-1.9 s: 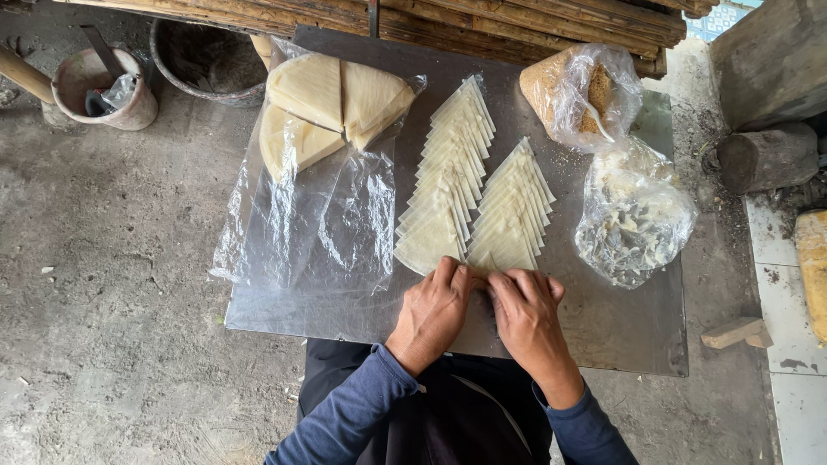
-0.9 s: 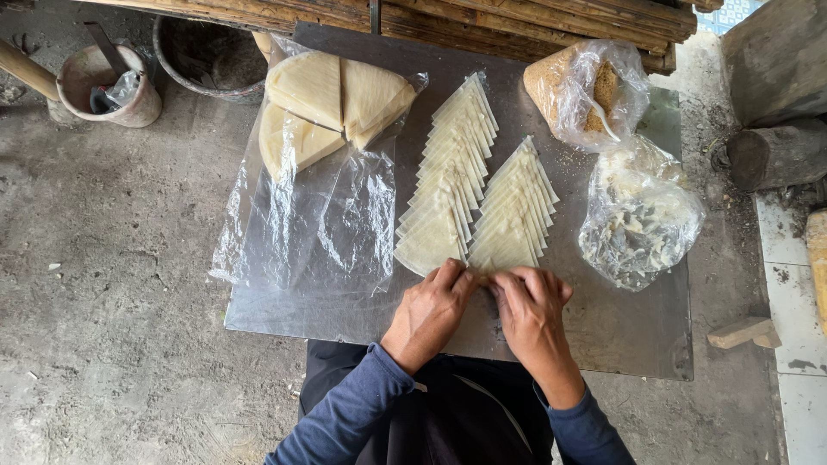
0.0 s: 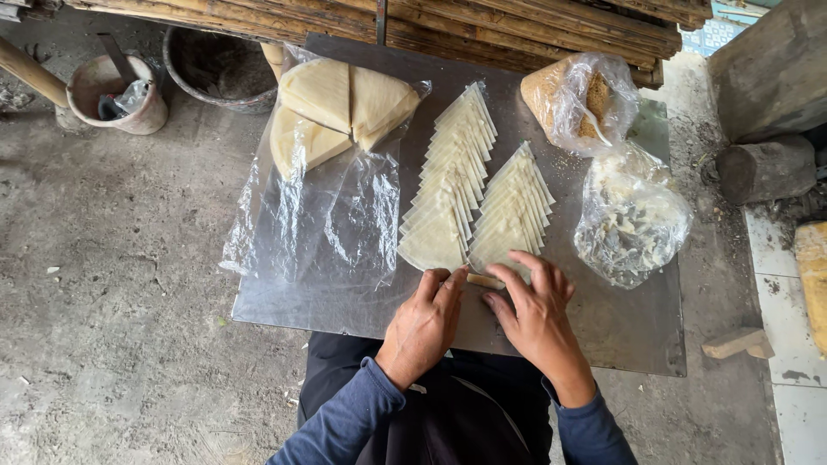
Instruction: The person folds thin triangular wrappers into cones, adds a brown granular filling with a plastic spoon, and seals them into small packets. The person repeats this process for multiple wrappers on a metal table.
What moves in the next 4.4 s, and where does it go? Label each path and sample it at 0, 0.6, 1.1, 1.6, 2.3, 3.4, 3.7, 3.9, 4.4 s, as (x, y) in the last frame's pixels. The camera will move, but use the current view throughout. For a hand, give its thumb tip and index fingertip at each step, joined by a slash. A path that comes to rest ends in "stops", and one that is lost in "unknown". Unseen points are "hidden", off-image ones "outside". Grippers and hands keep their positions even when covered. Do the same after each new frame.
thin triangular pastry wrapper: (485, 280) (482, 400) hidden hidden hidden hidden hidden hidden hidden
thin triangular pastry wrapper: (433, 244) (433, 244) (433, 244) (433, 244) (542, 217) (483, 281) stops
left hand: (459, 298)/(463, 267) (420, 275)/(417, 251) (407, 257)/(396, 246) (412, 247)/(406, 239) (434, 260)/(432, 240) (449, 295)/(442, 271) (459, 304)/(449, 288) (461, 303)/(452, 282) (462, 300)/(455, 290)
right hand: (486, 298)/(491, 265) (487, 402)/(487, 388) (481, 341)/(484, 335) (453, 324)/(456, 295) (543, 213)/(543, 208) (465, 388)/(444, 337) (493, 353)/(502, 297) (482, 338)/(490, 287) (492, 348)/(496, 304)

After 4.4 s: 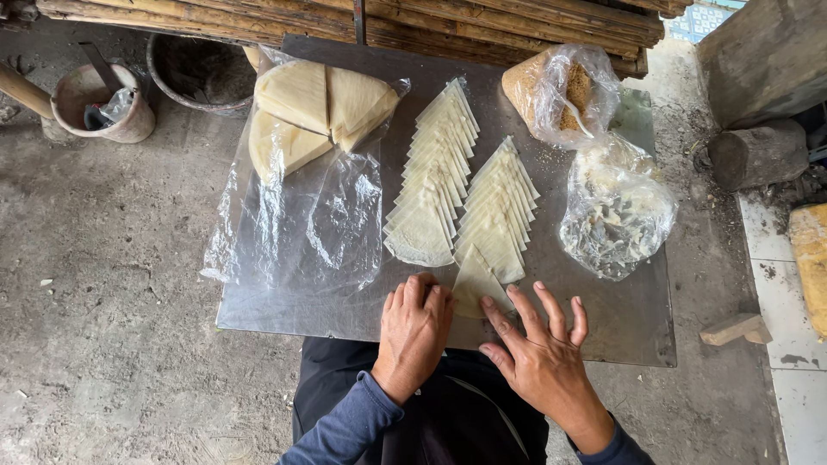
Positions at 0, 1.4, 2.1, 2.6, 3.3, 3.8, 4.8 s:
white plastic spoon: (576, 119) (599, 116) (518, 269) (485, 302) (584, 207) (588, 116) (588, 116)
left hand: (451, 302)/(444, 292) (443, 301)/(439, 291) (437, 303)/(435, 290) (437, 302)/(436, 289) (435, 301)/(437, 290) (436, 311)/(441, 289) (450, 318)/(453, 304)
right hand: (483, 350)/(486, 305) (627, 130)/(622, 129) (563, 293)/(555, 280) (526, 330)/(519, 313) (633, 242)/(628, 232) (577, 190)/(578, 174) (487, 313)/(480, 298)

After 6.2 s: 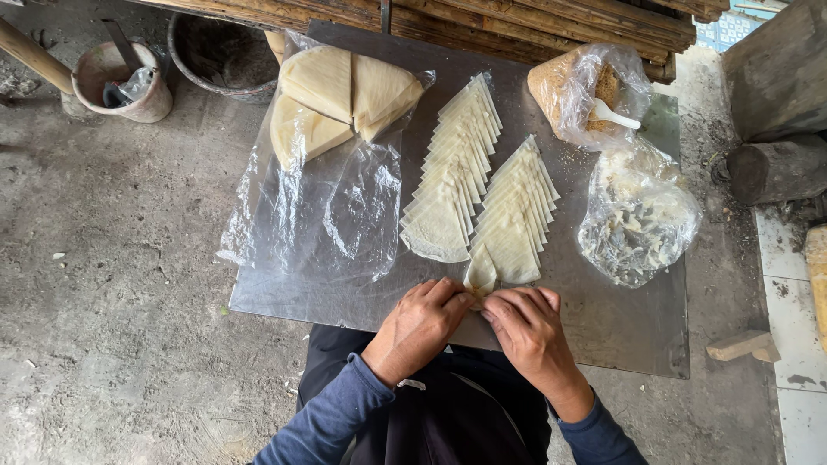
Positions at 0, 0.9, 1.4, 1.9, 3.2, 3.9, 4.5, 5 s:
left hand: (463, 314)/(469, 297) (462, 284)/(465, 266) (466, 292)/(463, 284) (464, 284)/(462, 275) (462, 273)/(455, 264) (463, 301)/(459, 292) (447, 292)/(462, 256) (455, 278)/(459, 256)
right hand: (482, 315)/(483, 298) (488, 290)/(487, 275) (485, 296)/(481, 281) (482, 294)/(482, 282) (483, 281)/(481, 266) (480, 311)/(480, 290) (468, 291)/(483, 238) (483, 287)/(485, 272)

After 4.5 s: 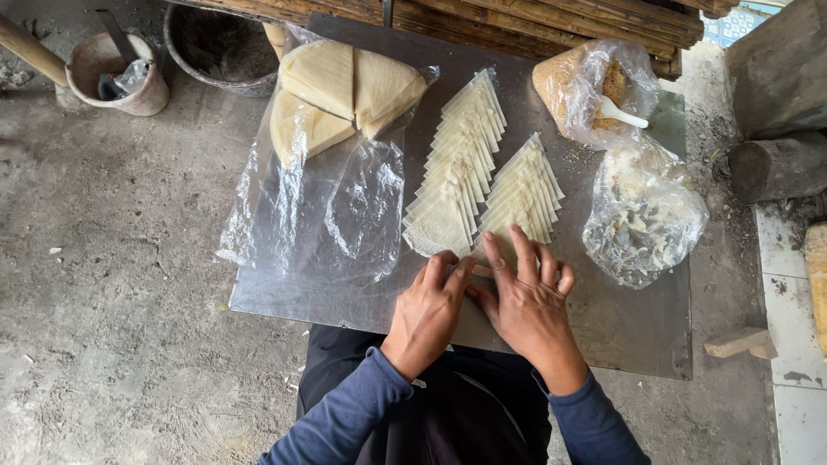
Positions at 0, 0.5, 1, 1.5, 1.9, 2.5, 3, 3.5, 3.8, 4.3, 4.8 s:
thin triangular pastry wrapper: (507, 240) (507, 240) (507, 240) (507, 240) (507, 240) (514, 248) (599, 220) (495, 273) (497, 288) (493, 296) (494, 294)
left hand: (453, 292)/(469, 257) (461, 279)/(466, 256) (472, 275)/(471, 254) (471, 272)/(476, 253) (464, 273)/(482, 253) (467, 272)/(478, 245) (475, 271)/(480, 248) (463, 286)/(460, 262) (473, 295)/(464, 265) (461, 297)/(465, 281) (465, 298)/(464, 278)
right hand: (473, 291)/(489, 239) (488, 288)/(491, 273) (488, 338)/(488, 327) (479, 413)/(473, 397) (492, 281)/(502, 262) (534, 243)/(537, 244) (622, 220)/(617, 224) (471, 313)/(476, 298) (524, 277)/(522, 258) (619, 128)/(627, 115) (631, 125)/(624, 124)

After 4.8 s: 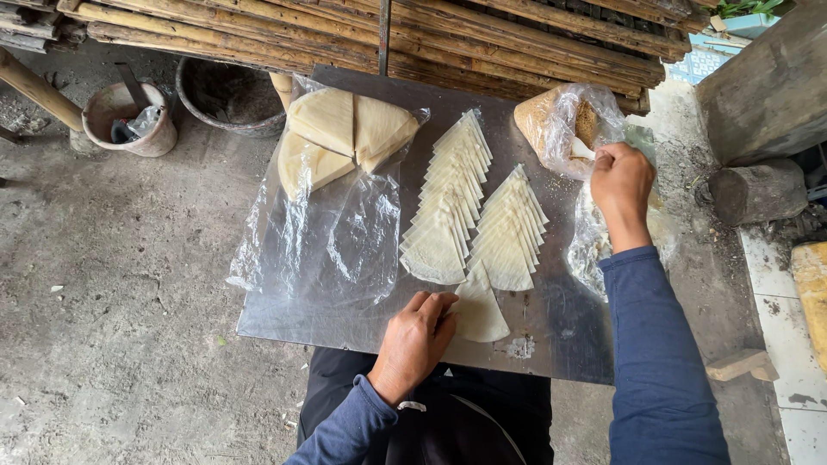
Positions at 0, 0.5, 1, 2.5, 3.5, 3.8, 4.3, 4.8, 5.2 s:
thin triangular pastry wrapper: (479, 311) (475, 310) (479, 313) (467, 313) (472, 308) (469, 302) (468, 297) (468, 292) (469, 305)
white plastic spoon: (584, 151) (619, 152) (502, 302) (604, 189) hidden hidden hidden hidden hidden
left hand: (454, 317)/(453, 298) (449, 315)/(448, 294) (446, 315)/(446, 295) (446, 314)/(447, 299) (454, 322)/(460, 305) (454, 323)/(459, 305) (451, 328)/(465, 308) (455, 328)/(462, 310) (458, 336)/(461, 322)
right hand: (604, 155)/(598, 155) (646, 172)/(638, 164) (537, 312)/(528, 303) (640, 210)/(632, 210) (501, 332)/(495, 314) (492, 326)/(484, 309) (479, 333)/(473, 315) (474, 336)/(473, 314) (482, 341)/(477, 327)

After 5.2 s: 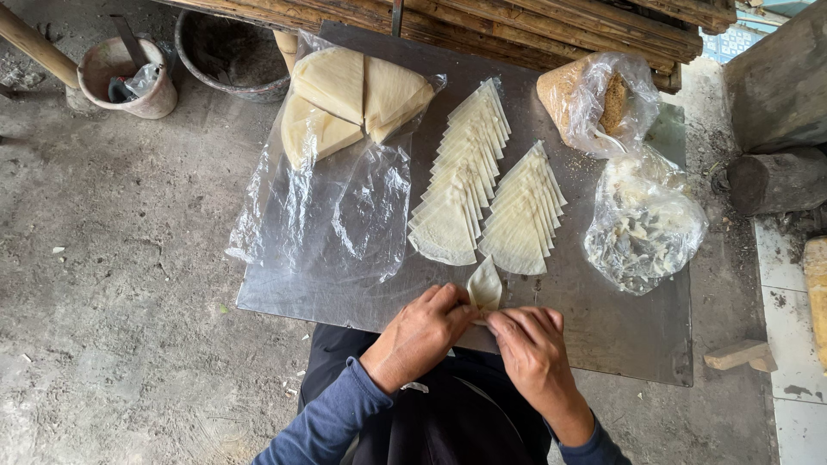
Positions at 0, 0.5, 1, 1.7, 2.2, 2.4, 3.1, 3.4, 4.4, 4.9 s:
thin triangular pastry wrapper: (485, 292) (481, 293) (481, 290) (481, 288) (480, 287) (479, 284) (483, 281) (480, 280) (484, 285) (467, 390)
left hand: (468, 322)/(471, 307) (469, 308)/(469, 294) (469, 319)/(466, 305) (467, 303)/(460, 296) (470, 296)/(457, 289) (472, 294)/(458, 288) (474, 291)/(463, 283) (471, 293)/(464, 282) (467, 294)/(468, 275) (458, 293)/(455, 273)
right hand: (492, 327)/(488, 312) (496, 313)/(493, 296) (482, 318)/(482, 306) (481, 316)/(482, 300) (481, 309)/(484, 295) (483, 302)/(486, 292) (489, 296)/(490, 278) (488, 296)/(488, 284) (483, 298)/(486, 276) (475, 398)/(472, 385)

